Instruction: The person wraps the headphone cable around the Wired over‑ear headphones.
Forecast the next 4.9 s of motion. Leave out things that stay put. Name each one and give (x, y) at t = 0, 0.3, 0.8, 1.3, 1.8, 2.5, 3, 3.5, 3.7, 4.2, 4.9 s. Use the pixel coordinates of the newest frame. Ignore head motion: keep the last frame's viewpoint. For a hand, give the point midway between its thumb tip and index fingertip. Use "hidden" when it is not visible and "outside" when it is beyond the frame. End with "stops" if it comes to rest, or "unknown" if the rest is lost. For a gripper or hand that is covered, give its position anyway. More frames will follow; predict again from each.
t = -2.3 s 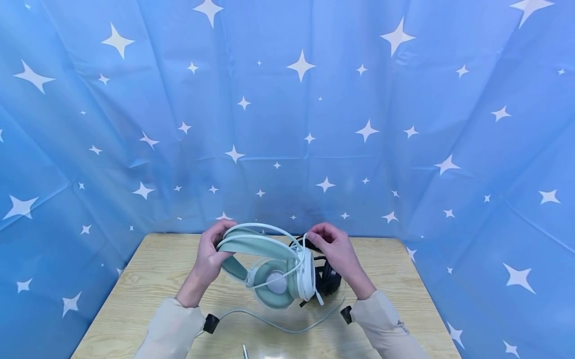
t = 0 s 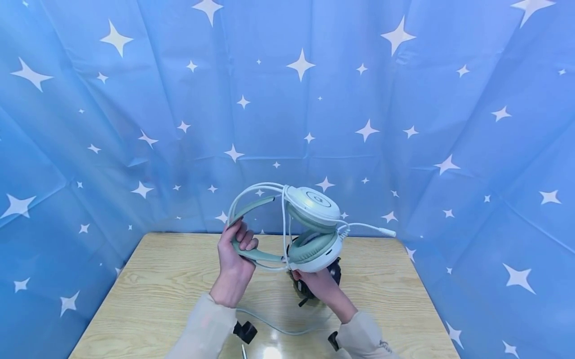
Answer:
mint and white wired headphones: (291, 229) (288, 225) (281, 224) (275, 227) (270, 231) (266, 245) (262, 254) (263, 261) (262, 264) (260, 266) (261, 273)
left hand: (246, 222) (243, 221) (238, 223) (242, 221) (243, 225) (245, 227) (245, 230) (247, 232) (245, 232) (239, 234) (244, 239)
right hand: (297, 266) (291, 266) (287, 271) (287, 276) (310, 257) (320, 251) (321, 252) (325, 249) (323, 248) (319, 250) (316, 248)

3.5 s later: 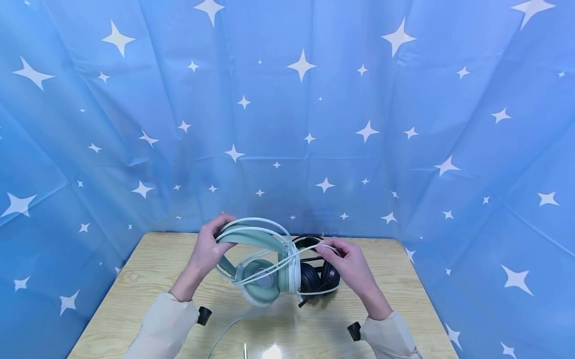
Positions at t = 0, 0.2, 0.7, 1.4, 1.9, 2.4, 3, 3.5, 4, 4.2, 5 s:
mint and white wired headphones: (262, 261) (262, 264) (260, 266) (261, 272) (269, 276) (267, 262) (267, 260) (276, 259) (282, 240) (280, 234) (274, 234)
left hand: (247, 232) (245, 232) (240, 233) (244, 239) (237, 234) (229, 229) (225, 225) (233, 227) (237, 227) stops
right hand: (324, 249) (323, 248) (319, 250) (316, 249) (305, 261) (312, 268) (316, 279) unknown

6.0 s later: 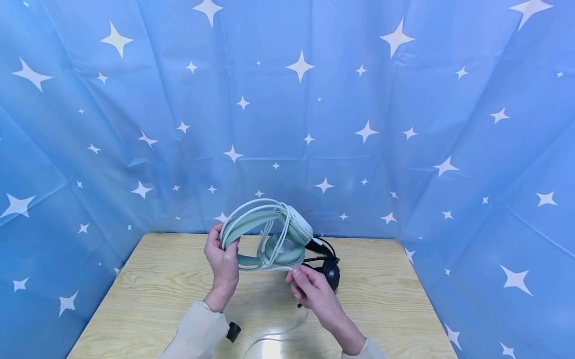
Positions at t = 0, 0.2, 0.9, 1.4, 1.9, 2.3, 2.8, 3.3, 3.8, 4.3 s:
mint and white wired headphones: (269, 235) (269, 237) (270, 250) (271, 254) (270, 264) (267, 269) (271, 275) (274, 281) (269, 277) (257, 274)
left hand: (243, 231) (245, 233) (250, 236) (250, 238) (249, 240) (247, 243) (255, 247) (253, 250) (245, 247) (234, 244)
right hand: (299, 276) (305, 266) (320, 251) (329, 241) (328, 243) (330, 245) (323, 239) (311, 252) (304, 255) (292, 254)

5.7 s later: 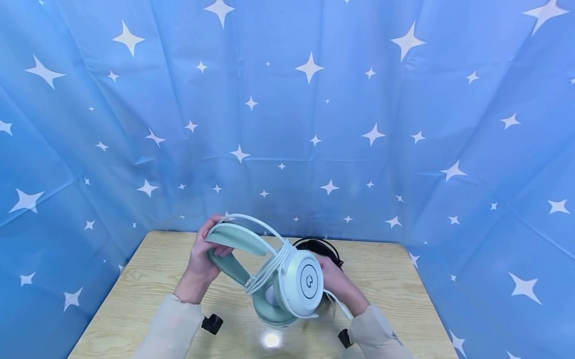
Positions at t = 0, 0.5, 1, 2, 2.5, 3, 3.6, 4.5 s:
mint and white wired headphones: (273, 272) (281, 267) (286, 246) (281, 232) (278, 238) (277, 244) (277, 257) (275, 258)
left hand: (233, 232) (234, 230) (240, 227) (243, 227) (253, 231) (256, 236) (261, 240) (263, 237)

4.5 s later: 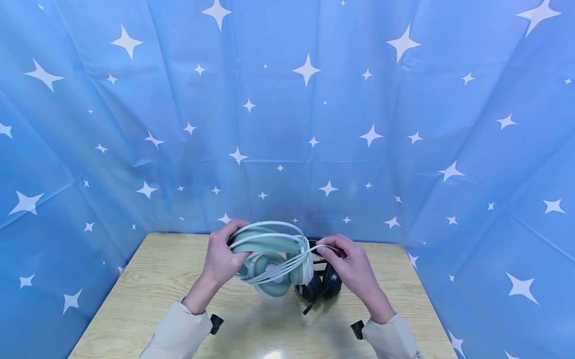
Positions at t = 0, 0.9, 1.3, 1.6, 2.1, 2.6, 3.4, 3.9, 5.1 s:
mint and white wired headphones: (273, 259) (275, 274) (275, 275) (274, 274) (271, 273) (269, 271) (259, 282) (261, 275) (236, 274)
left hand: (261, 238) (265, 242) (267, 239) (265, 238) (265, 238) (264, 235) (264, 235) (237, 232) (218, 264)
right hand: (324, 249) (317, 250) (315, 251) (312, 253) (303, 257) (302, 254) (296, 264) (297, 261) (266, 265)

